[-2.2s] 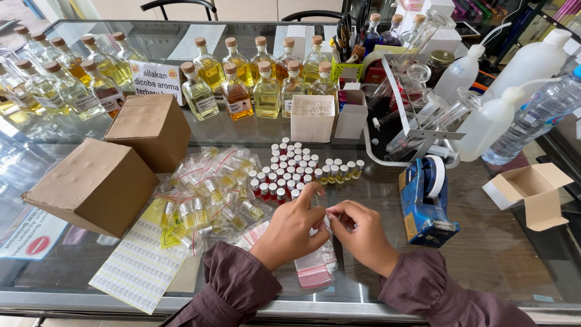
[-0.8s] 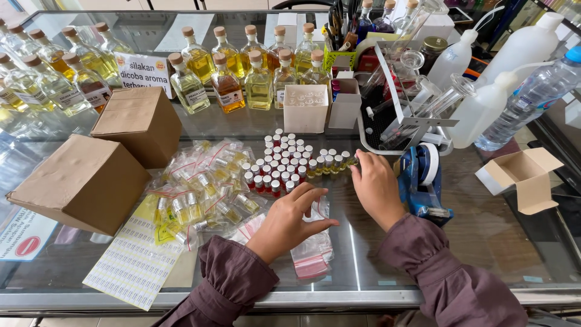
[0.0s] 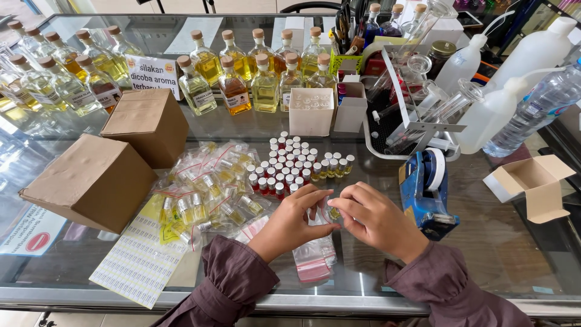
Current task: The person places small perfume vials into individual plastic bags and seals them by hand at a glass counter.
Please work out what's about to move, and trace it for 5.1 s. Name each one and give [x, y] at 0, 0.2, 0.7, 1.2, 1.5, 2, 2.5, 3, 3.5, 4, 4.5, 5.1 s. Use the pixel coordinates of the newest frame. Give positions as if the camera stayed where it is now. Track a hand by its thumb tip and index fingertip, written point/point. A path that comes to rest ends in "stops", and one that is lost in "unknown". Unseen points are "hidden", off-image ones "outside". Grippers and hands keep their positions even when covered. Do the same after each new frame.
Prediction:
small clear zip bag: [322, 213] [322, 213] [322, 224] [322, 223] [317, 222] [318, 229] [317, 229] [316, 222] [320, 223] [321, 221] [323, 218] [154, 180]
small yellow perfume vial: [334, 212] [334, 213] [330, 219] hidden hidden hidden [315, 230] [315, 223] [333, 219] [321, 219] [323, 226] [163, 188]
left hand: [334, 226]/[332, 194] [334, 226]/[332, 194] [333, 239]/[336, 205] [326, 227]/[322, 218] [318, 227]/[324, 220] [323, 237]/[320, 225] [323, 234]/[315, 229] [322, 223]/[313, 216] [343, 236]/[316, 222] [324, 219]/[310, 220] [330, 209]/[324, 211] [143, 176]/[148, 180]
right hand: [341, 208]/[331, 206] [341, 209]/[332, 209] [338, 220]/[338, 224] [334, 239]/[319, 230] [335, 234]/[322, 229] [335, 242]/[314, 235] [336, 243]/[317, 236] [341, 239]/[316, 225] [344, 223]/[347, 216] [317, 235]/[313, 224] [339, 210]/[351, 186] [331, 220]/[327, 202]

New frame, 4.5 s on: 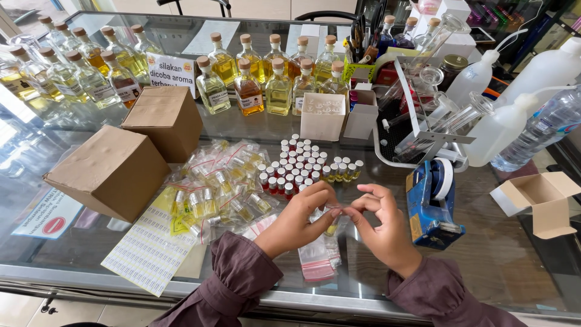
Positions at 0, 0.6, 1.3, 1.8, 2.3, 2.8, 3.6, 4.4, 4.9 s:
small clear zip bag: [332, 218] [171, 173] [179, 184] hidden hidden hidden hidden hidden hidden
small yellow perfume vial: [331, 226] [176, 182] [181, 190] hidden hidden hidden hidden hidden hidden
small clear zip bag: hidden hidden hidden [314, 243] [338, 186] [341, 189] [333, 203] stops
left hand: [340, 210]/[334, 212] [161, 168]/[165, 172] [178, 183]/[177, 180] [223, 155]/[218, 159] [338, 187]/[327, 195] [336, 189]/[333, 190] [339, 198]/[331, 199] [328, 205]/[321, 209] [336, 213]/[340, 193]
right hand: [348, 212]/[360, 189] [339, 222]/[336, 204] [340, 225]/[335, 209] [318, 269]/[310, 255] [348, 186]/[343, 187] [351, 184]/[348, 189] [336, 198]/[339, 207] [341, 201]/[350, 214] [338, 209]/[333, 201]

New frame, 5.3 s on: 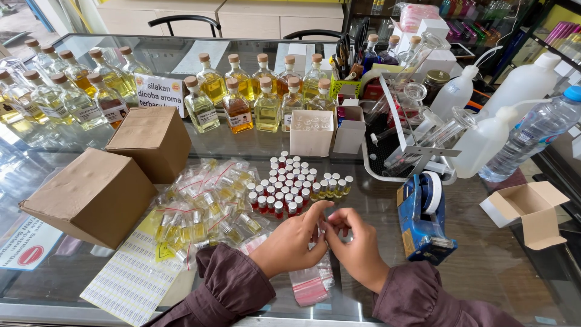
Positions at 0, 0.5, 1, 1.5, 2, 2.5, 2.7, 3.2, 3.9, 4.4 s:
small clear zip bag: [322, 227] [321, 226] [320, 221] [314, 220] [312, 219] [312, 218] [313, 223] [230, 180] [197, 179] hidden
small yellow perfume vial: [348, 183] [348, 183] [348, 183] [350, 183] [332, 208] [314, 214] [312, 221] [230, 187] hidden hidden
left hand: [322, 237]/[332, 206] [326, 235]/[328, 212] [323, 233]/[319, 220] [323, 230]/[316, 212] [324, 229]/[314, 212] [326, 223]/[315, 215] [316, 224]/[314, 219] [243, 168]/[235, 170] [215, 179]/[184, 176] [205, 148]/[193, 156]
right hand: [324, 226]/[331, 222] [328, 222]/[323, 220] [329, 219]/[327, 219] [354, 191]/[351, 175] [339, 213]/[347, 201] [328, 228]/[321, 214] [319, 233]/[313, 218] [328, 233]/[321, 217] [303, 267]/[308, 256] [302, 260]/[308, 258]

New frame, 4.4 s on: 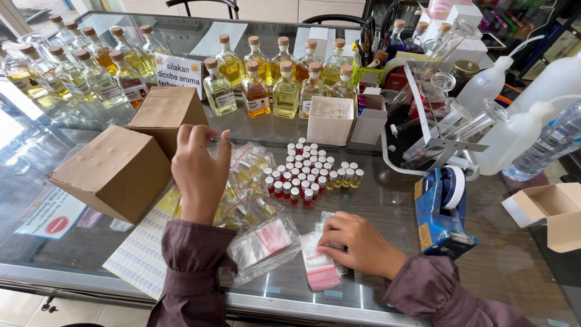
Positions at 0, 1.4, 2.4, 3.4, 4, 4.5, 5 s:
small clear zip bag: [315, 250] [332, 226] [332, 227] [325, 218] [323, 217] [321, 221] [225, 161]
small yellow perfume vial: [358, 177] [358, 177] [358, 177] [358, 178] [347, 207] [318, 216] hidden
left hand: [225, 132]/[213, 140] [332, 218]/[324, 220] [335, 246]/[348, 201] [334, 231]/[321, 220] [339, 231]/[318, 220] [327, 214]/[320, 215] [242, 162]/[213, 166]
right hand: [317, 249]/[322, 247] [338, 217]/[349, 232] [337, 221]/[337, 219] [353, 190]/[358, 168] [356, 211]/[362, 203] [339, 240]/[328, 213] [320, 245]/[325, 245]

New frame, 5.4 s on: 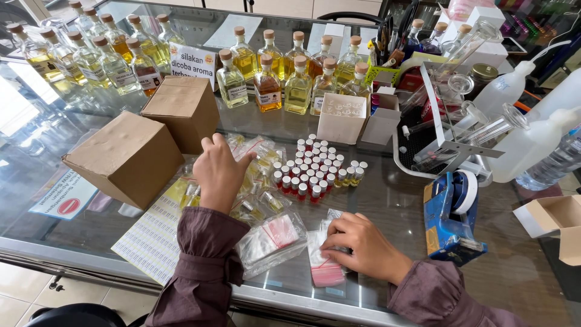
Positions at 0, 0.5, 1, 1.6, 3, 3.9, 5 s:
small clear zip bag: [319, 249] [347, 207] [352, 200] [339, 222] [340, 223] [339, 221] [328, 217]
left hand: [255, 154]/[222, 150] [347, 229]/[332, 219] [342, 216]/[337, 218] [344, 227]/[334, 225] [344, 238]/[348, 206] [337, 232]/[327, 224] [340, 223]/[324, 216]
right hand: [321, 254]/[322, 251] [352, 209]/[353, 211] [340, 226]/[354, 217] [343, 225]/[358, 231] [349, 221]/[353, 226] [337, 228]/[339, 234] [362, 189]/[370, 182]

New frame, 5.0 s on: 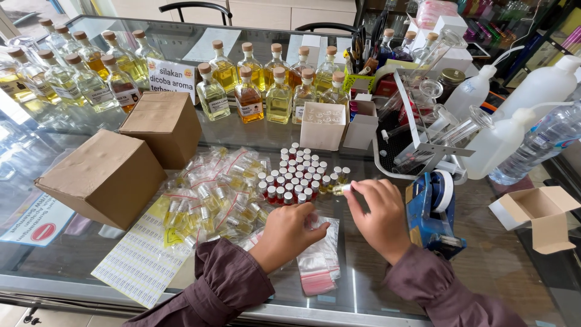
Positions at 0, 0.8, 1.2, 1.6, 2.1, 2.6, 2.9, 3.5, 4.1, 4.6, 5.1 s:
small clear zip bag: [314, 223] [315, 224] [279, 190] [221, 165] hidden hidden hidden hidden hidden hidden hidden
small yellow perfume vial: [342, 189] [314, 223] [278, 191] hidden hidden hidden hidden hidden hidden hidden hidden
small clear zip bag: hidden hidden hidden [314, 256] [310, 250] [326, 214] [327, 224] [328, 229] [323, 229] [323, 222] [324, 223]
left hand: [326, 228]/[310, 222] [320, 229]/[312, 222] [297, 182]/[278, 189] [238, 164]/[207, 162] [265, 160]/[250, 151] [318, 212]/[301, 223] [328, 221]/[321, 224] [326, 220]/[313, 225] [321, 236]/[329, 216] [331, 234]/[326, 212] [331, 232]/[324, 208]
right hand: [345, 193]/[352, 186] [319, 239]/[316, 225] [335, 236]/[326, 220] [317, 244]/[322, 244] [312, 244]/[314, 245] [336, 210]/[324, 215] [333, 216]/[326, 216] [329, 218]/[339, 231] [328, 229]/[329, 222] [330, 219]/[329, 209] [344, 203]/[336, 191]

